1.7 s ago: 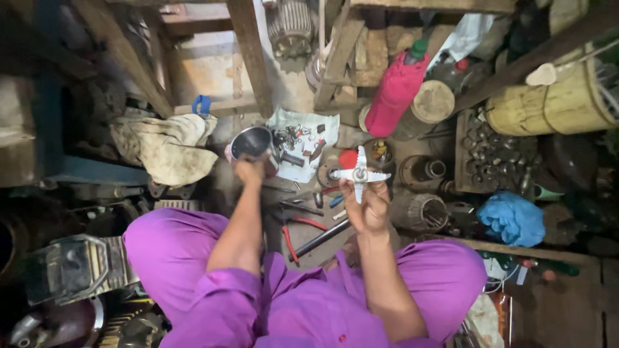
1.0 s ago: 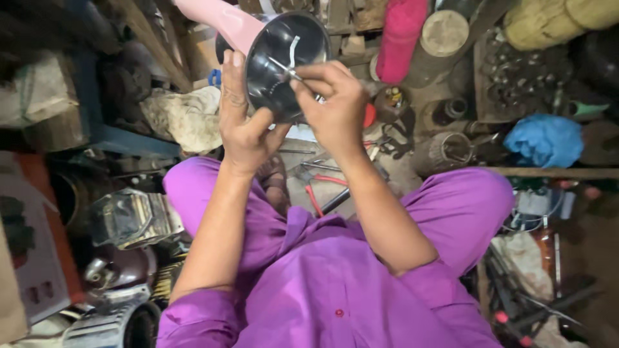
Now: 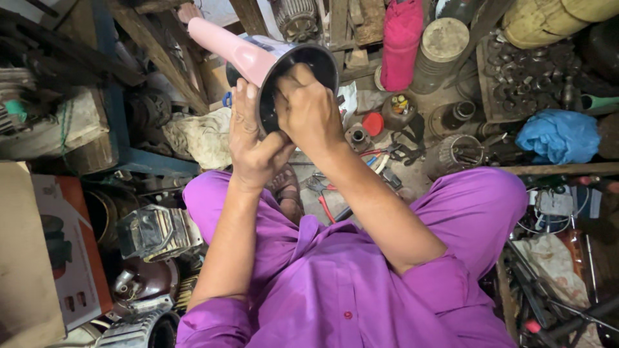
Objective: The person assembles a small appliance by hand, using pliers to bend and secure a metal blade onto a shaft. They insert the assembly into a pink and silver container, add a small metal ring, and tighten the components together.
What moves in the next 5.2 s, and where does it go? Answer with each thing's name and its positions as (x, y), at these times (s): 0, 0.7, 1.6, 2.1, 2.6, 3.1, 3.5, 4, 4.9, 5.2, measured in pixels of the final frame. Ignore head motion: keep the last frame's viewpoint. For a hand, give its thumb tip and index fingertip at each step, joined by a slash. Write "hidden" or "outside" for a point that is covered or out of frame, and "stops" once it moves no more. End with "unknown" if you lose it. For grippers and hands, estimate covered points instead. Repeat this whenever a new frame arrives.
steel mixer jar with pink handle: (276, 70) (301, 90) (318, 117) (321, 108) (325, 103) (320, 113) (319, 116) (322, 122) (307, 111) (283, 103)
metal mixer blade on shaft: hidden hidden (306, 109) (304, 108) (303, 108) (301, 107) (304, 111) (312, 121) (327, 120) (372, 134)
left hand: (296, 132)/(281, 135) (310, 147)/(290, 144) (326, 162)/(303, 156) (328, 161)/(310, 156) (330, 154)/(312, 153) (330, 156)/(308, 153) (330, 156)/(309, 154) (330, 165)/(308, 158) (318, 150)/(300, 138) (301, 131)/(283, 134)
right hand: (279, 92)/(278, 86) (295, 101)/(298, 101) (351, 91)/(353, 79) (313, 117)/(318, 118) (327, 117)/(330, 114) (336, 97)/(345, 82) (357, 93)/(368, 79) (340, 117)/(346, 100) (341, 125)/(344, 116) (384, 141)/(386, 124)

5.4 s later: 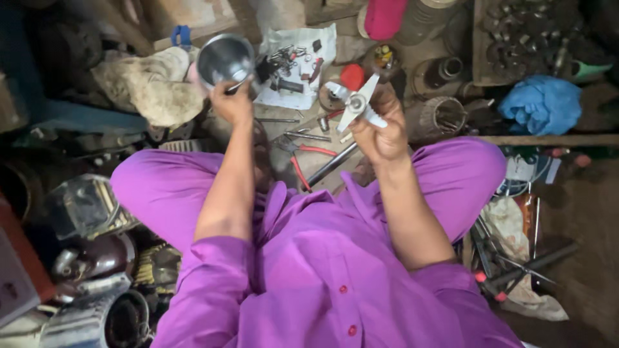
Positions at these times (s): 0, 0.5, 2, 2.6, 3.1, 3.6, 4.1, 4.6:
steel mixer jar with pink handle: (225, 64) (243, 77) (242, 87) stops
metal mixer blade on shaft: (356, 103) (341, 109) (277, 56) (289, 91) (312, 113) (313, 114) (317, 123) (317, 131)
red-handled pliers: (298, 155) (298, 155) (289, 155) (400, 87) (393, 134) (388, 127) stops
left hand: (252, 71)/(236, 79) (265, 80)/(250, 84) (298, 53)/(297, 38) (314, 103)/(308, 34) (336, 131)/(338, 60) (334, 127)/(330, 51) (336, 136)/(335, 90) (336, 142)/(333, 97)
right hand: (367, 116)/(369, 94) (349, 116)/(356, 110) (290, 140)/(293, 133) (391, 156)/(398, 142) (395, 148)/(406, 135) (390, 139)/(400, 128) (390, 128)/(418, 103) (388, 125)/(411, 104)

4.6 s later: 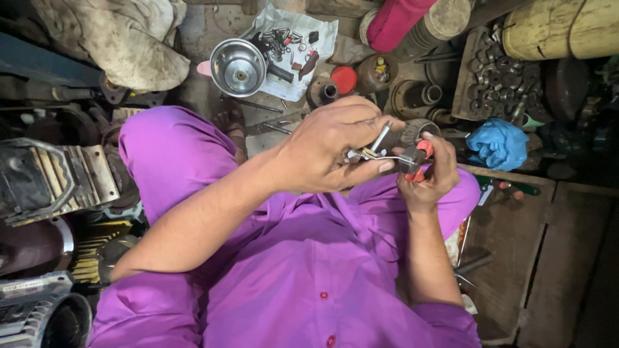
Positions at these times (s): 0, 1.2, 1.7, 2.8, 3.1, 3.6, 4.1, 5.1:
metal mixer blade on shaft: (370, 154) (350, 109) (344, 148) (364, 135) (367, 146) (363, 154) (361, 150) (265, 39)
red-handled pliers: (415, 159) (400, 140) (345, 143) (393, 151) (394, 160) (392, 163) (390, 159) (329, 117)
left hand: (388, 168)/(399, 125) (363, 126)/(377, 82) (313, 145)/(367, 120) (386, 157)/(393, 101) (385, 163)/(400, 103) (376, 169)/(400, 116) (371, 162)/(396, 108) (240, 16)/(305, 24)
right hand: (398, 147)/(428, 135) (381, 157)/(396, 130) (338, 157)/(350, 140) (392, 155)/(404, 148) (391, 150)/(400, 146) (385, 158)/(396, 154) (376, 157)/(391, 145) (316, 139)/(323, 117)

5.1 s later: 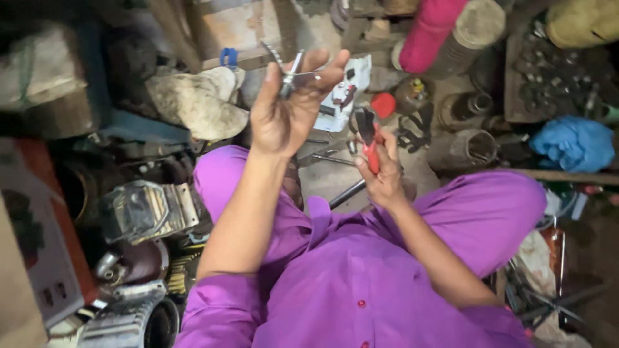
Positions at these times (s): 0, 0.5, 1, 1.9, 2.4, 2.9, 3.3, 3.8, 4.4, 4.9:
steel mixer jar with pink handle: (285, 109) (285, 109) (285, 109) (285, 109) (285, 109) (286, 110) (306, 108) (343, 89) (350, 84) (370, 98)
metal mixer blade on shaft: (289, 79) (308, 97) (319, 101) (325, 66) (375, 108) (390, 120) (359, 114) (348, 94) hidden hidden
red-handled pliers: (368, 138) (364, 137) (359, 139) (328, 179) (351, 178) stops
left hand: (269, 67)/(318, 62) (288, 85)/(339, 80) (303, 97)/(346, 86) (331, 59)/(339, 60) (387, 127)/(374, 83) (295, 107)/(283, 120) (308, 121)/(281, 104) (339, 127)/(305, 93) (346, 128)/(319, 92) (358, 136)/(333, 99)
right hand: (354, 158)/(358, 137) (356, 159)/(366, 137) (349, 158)/(358, 141) (321, 163)/(329, 160) (387, 110)/(385, 94) (400, 131)/(400, 115) (372, 125)/(373, 113) (346, 100)/(348, 90) (349, 94)/(351, 87) (355, 92)/(357, 90)

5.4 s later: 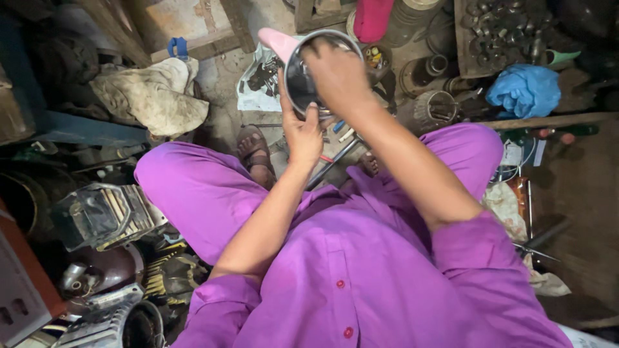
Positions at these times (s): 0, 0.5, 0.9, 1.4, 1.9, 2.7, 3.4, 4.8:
steel mixer jar with pink handle: (314, 72) (337, 76) (366, 95) (361, 121) (344, 133) (401, 100) (342, 83) (329, 88)
metal mixer blade on shaft: hidden (328, 64) (381, 86) hidden hidden (354, 126) (244, 19) (282, 44)
left hand: (316, 104)/(279, 70) (328, 111)/(289, 78) (346, 123)/(325, 77) (374, 133)/(372, 132) (371, 122)/(376, 116) (361, 141)/(354, 112) (253, 39)/outside (280, 63)/(289, 30)
right hand: (317, 65)/(312, 50) (421, 70)/(428, 66) (417, 85)/(385, 74) (416, 104)/(390, 82) (398, 117)/(377, 80) (459, 94)/(437, 77) (349, 77)/(381, 67) unknown

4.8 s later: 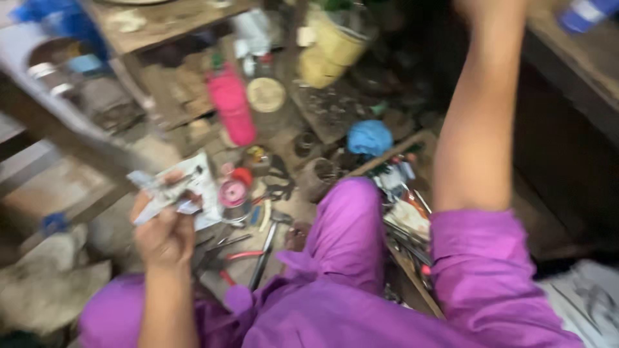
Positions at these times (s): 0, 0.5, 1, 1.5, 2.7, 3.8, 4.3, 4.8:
metal mixer blade on shaft: (164, 194) (192, 164) (212, 165) (229, 184) (234, 192) (229, 192) (165, 178) (136, 179)
yellow oil bottle with red nozzle: hidden hidden (293, 13) (245, 123) (239, 140) (252, 131) hidden hidden
left hand: (168, 211)/(167, 180) (209, 175)/(191, 147) (225, 179)/(208, 146) (242, 201)/(231, 170) (245, 209)/(234, 177) (241, 209)/(228, 175) (184, 185)/(163, 166) (156, 183)/(136, 168)

